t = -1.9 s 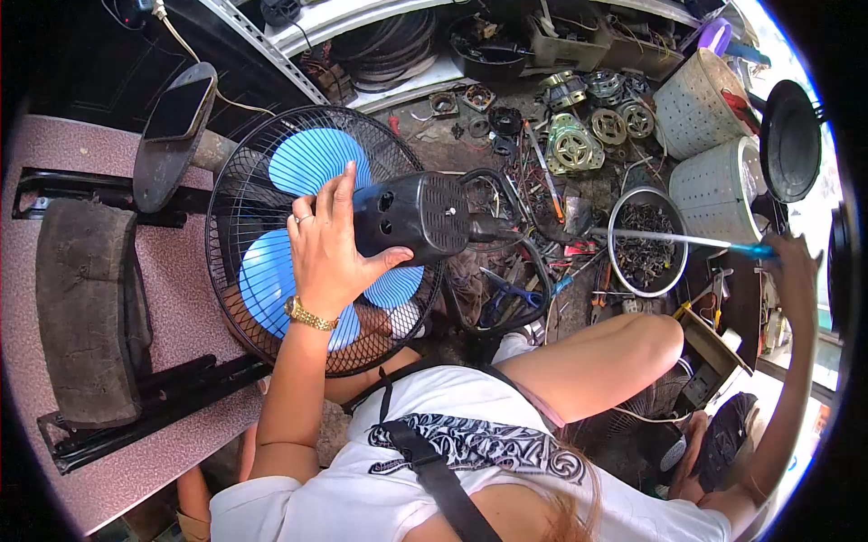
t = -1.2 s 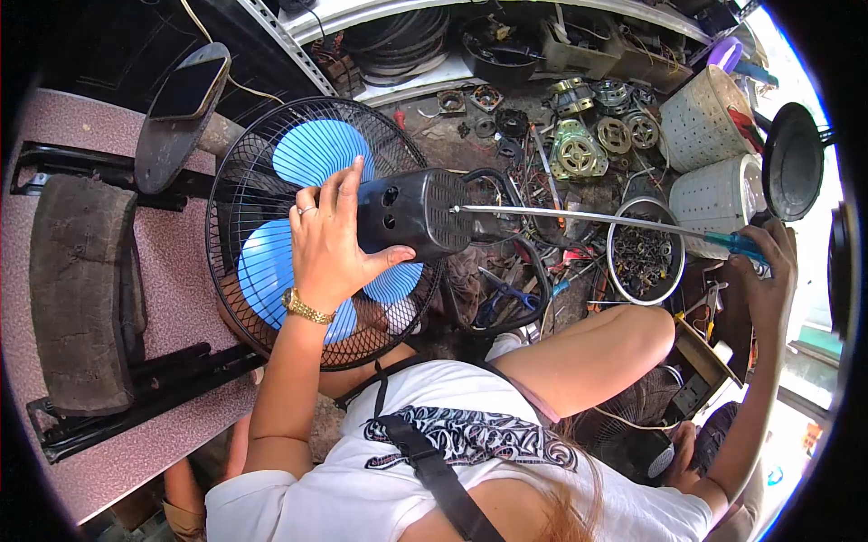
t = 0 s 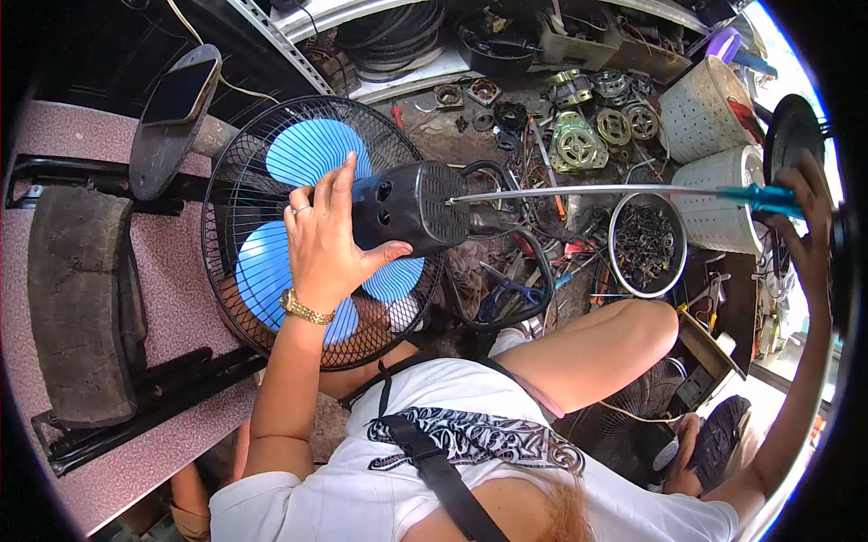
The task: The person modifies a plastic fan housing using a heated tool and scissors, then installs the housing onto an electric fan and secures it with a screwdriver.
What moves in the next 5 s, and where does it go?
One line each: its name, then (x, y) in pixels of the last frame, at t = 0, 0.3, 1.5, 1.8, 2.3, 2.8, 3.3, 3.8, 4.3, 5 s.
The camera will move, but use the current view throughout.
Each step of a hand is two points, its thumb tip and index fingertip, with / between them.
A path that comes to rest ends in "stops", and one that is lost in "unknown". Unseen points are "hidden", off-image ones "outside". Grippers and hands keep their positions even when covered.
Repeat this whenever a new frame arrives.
black electric fan with blue blades: (361, 221) (364, 222) (355, 221) (353, 221) (350, 220) (349, 219) (358, 221) (363, 221) (369, 223) (399, 218)
long screwdriver with blue handle: (637, 188) (634, 185) (629, 188) (619, 176) (609, 163) (600, 152) (606, 165) (625, 185) (645, 183) (658, 241)
right hand: (775, 230)/(782, 180) (771, 195)/(767, 144) (755, 213)/(764, 164) (767, 196)/(776, 161) (750, 169)/(760, 123) (724, 166)/(723, 109) (708, 168)/(724, 139) (695, 185)/(721, 177) (681, 200)/(694, 203) (478, 291)/(511, 185)

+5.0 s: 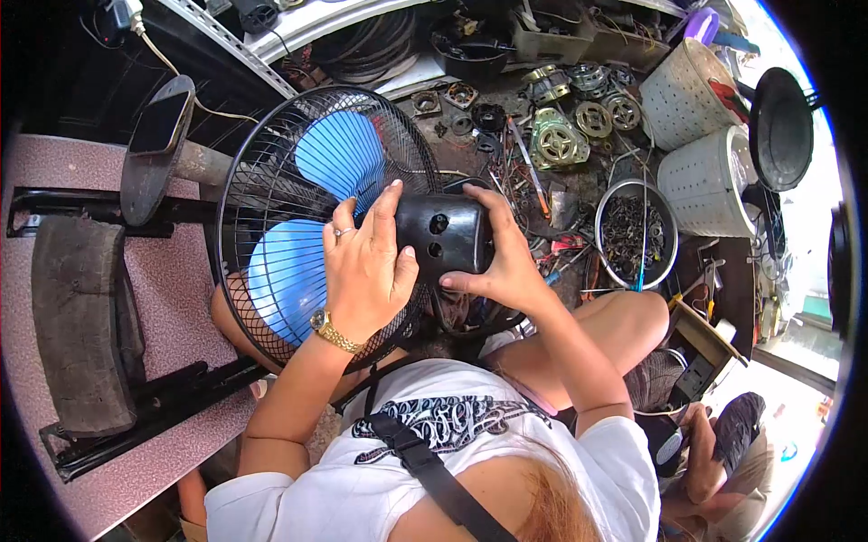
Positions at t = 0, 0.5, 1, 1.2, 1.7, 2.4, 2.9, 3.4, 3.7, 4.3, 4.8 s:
black electric fan with blue blades: (377, 228) (378, 229) (380, 229) (373, 231) (395, 213) (518, 156) (509, 145) (497, 136) stops
cream power cord with plug: (206, 108) (206, 108) (206, 108) (206, 108) (206, 108) (206, 108) (206, 108) (206, 108) (287, 164) (316, 196) (342, 225)
left hand: (405, 249)/(391, 181) (408, 259)/(408, 188) (380, 248)/(344, 181) (307, 214)/(239, 157) (314, 181)/(280, 123) (405, 8)/outside (220, 103)/(212, 99) (101, 37)/(123, 28) (112, 20)/(135, 6) unknown
right hand: (447, 294)/(472, 187) (454, 281)/(485, 198) (522, 283)/(518, 190) (495, 264)/(492, 207) (469, 264)/(458, 227) (498, 220)/(513, 193) (552, 266)/(569, 247) (164, 26)/(173, 27) (147, 18)/(154, 19) unknown

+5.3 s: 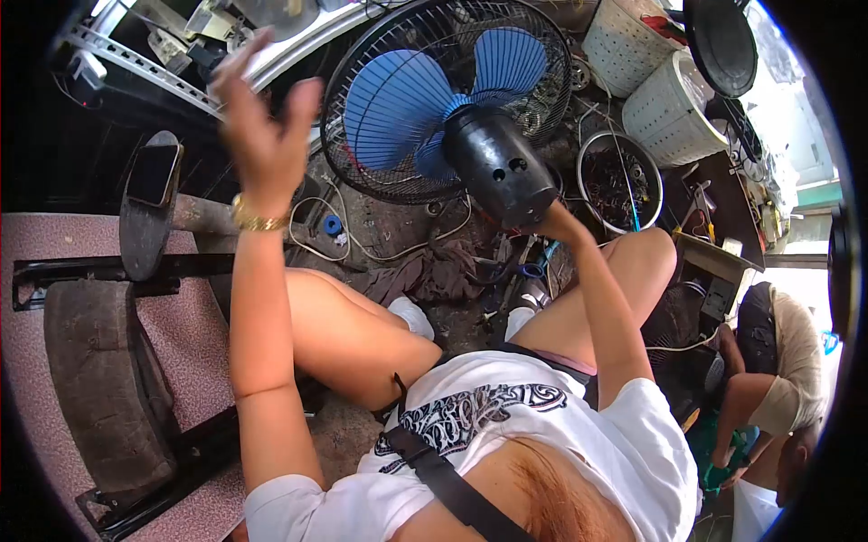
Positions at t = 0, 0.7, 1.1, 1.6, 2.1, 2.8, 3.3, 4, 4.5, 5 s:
black electric fan with blue blades: (464, 125) (359, 138) (354, 143) (352, 146) (366, 137) (362, 141) (362, 141) (369, 138) (360, 140) (376, 132)
red-handled knife: (498, 219) (498, 219) (498, 219) (498, 219) (498, 219) (472, 269) (575, 183) (584, 159) (581, 152) (585, 149)
left hand: (295, 77)/(250, 41) (198, 90)/(212, 83) (221, 101)/(226, 95) (230, 92)/(225, 93) (251, 68)/(236, 53) (254, 73)/(237, 54) (243, 78)/(225, 61) (245, 89)/(228, 74) (236, 95)/(218, 82) (261, 80)/(247, 57)
right hand: (524, 230)/(520, 190) (428, 210)/(438, 175) (423, 212)/(427, 179) (435, 252)/(434, 215) (539, 210)/(538, 206) (486, 290)/(492, 281) (576, 197)/(573, 194) (584, 163)/(579, 174) (582, 158)/(575, 168) (588, 154)/(577, 165)

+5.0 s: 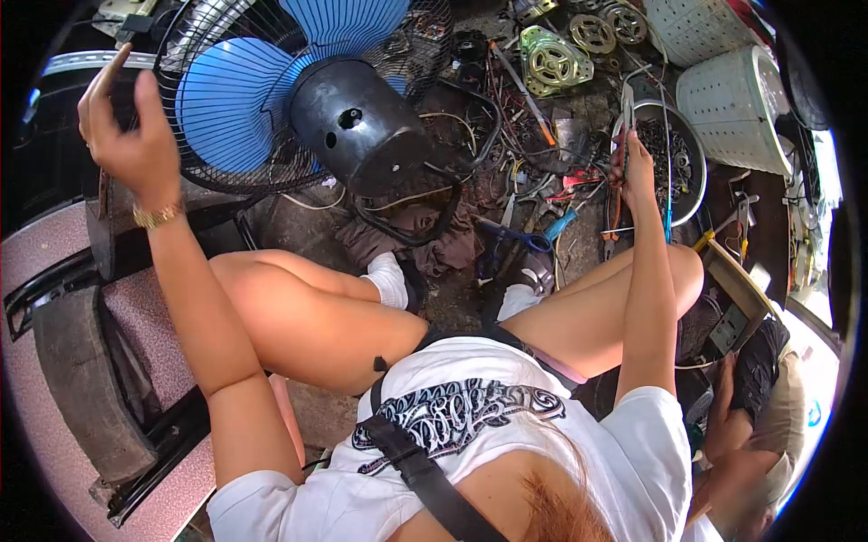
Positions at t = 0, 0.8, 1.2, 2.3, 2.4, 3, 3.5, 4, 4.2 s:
black electric fan with blue blades: (321, 95) (328, 92) (326, 92) (324, 93) (329, 94) (530, 29) (725, 47) (720, 48) (714, 35)
red-handled knife: (628, 122) (581, 133) (575, 120) (575, 120) (575, 120) hidden hidden hidden hidden
long blade with orange handle: (525, 93) (525, 93) (524, 93) (605, 100) stops
brown cloth rag: (414, 238) (414, 238) (414, 238) (414, 238) (414, 238) (414, 238) (414, 238) (348, 186) (253, 179)
left hand: (153, 68)/(128, 51) (169, 49)/(145, 35) (184, 45)/(163, 38) (180, 57)/(163, 43) (169, 57)/(165, 41) unknown
right hand: (631, 129)/(614, 138) (577, 144)/(579, 128) (557, 171)/(558, 149) (537, 185)/(550, 164) (434, 179)/(439, 144) unknown

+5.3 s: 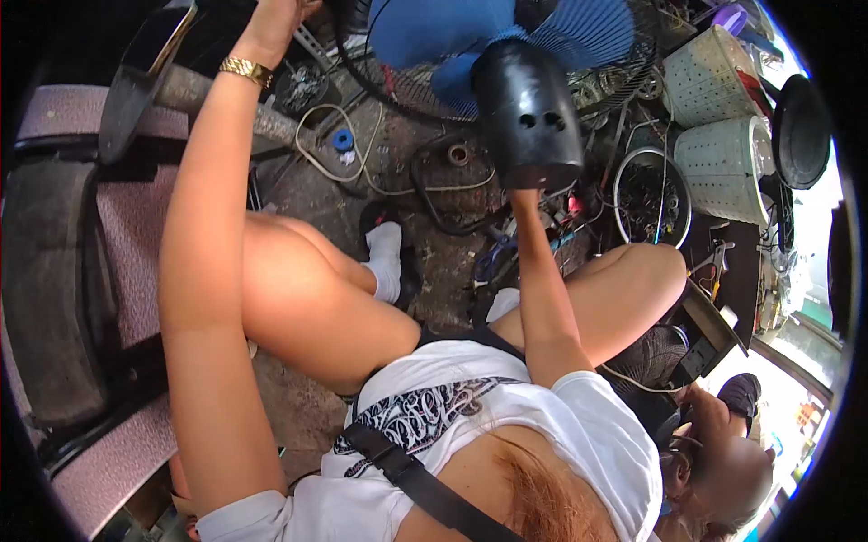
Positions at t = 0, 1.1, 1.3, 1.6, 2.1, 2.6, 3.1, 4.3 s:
black electric fan with blue blades: (513, 70) (522, 115) (526, 144) (534, 114) (527, 125) (535, 109) (529, 99) (502, 91)
small black knob: hidden hidden hidden hidden hidden hidden (597, 245) (583, 186)

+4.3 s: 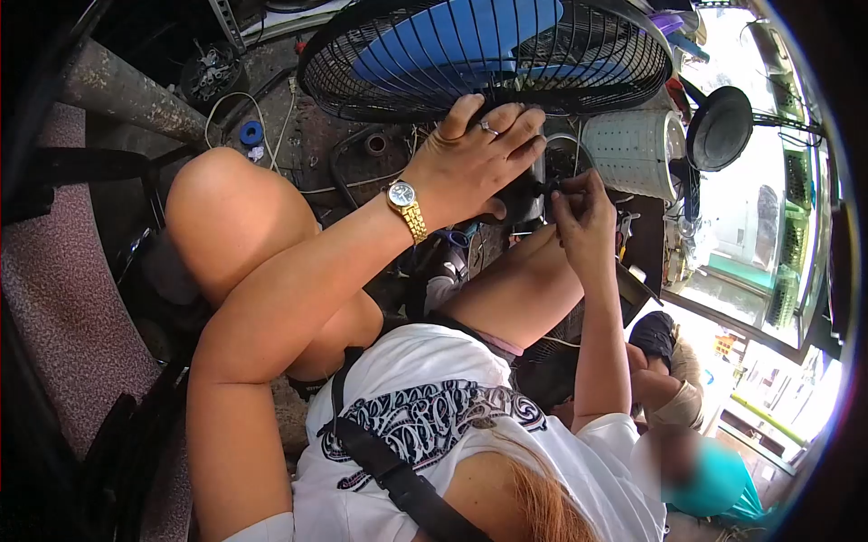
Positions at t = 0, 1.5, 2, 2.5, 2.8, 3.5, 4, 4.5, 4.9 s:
black electric fan with blue blades: (488, 98) (495, 98) (490, 91) (486, 88) (490, 89) (487, 81) (465, 78) (453, 80) (453, 80)
left hand: (496, 203)/(537, 148) (495, 203)/(525, 147) (493, 203)/(528, 147) (548, 128)/(597, 57) (530, 80)/outside (528, 74)/outside (531, 80)/outside (446, 235)/(467, 214) (402, 261)/(407, 248)
right hand: (557, 193)/(565, 190) (549, 190)/(563, 181) (545, 188)/(555, 178) (555, 197)/(547, 182) (546, 201)/(549, 188) (527, 198)/(536, 185) (536, 187)/(535, 195) (589, 255)/(585, 257) (523, 273)/(527, 277)

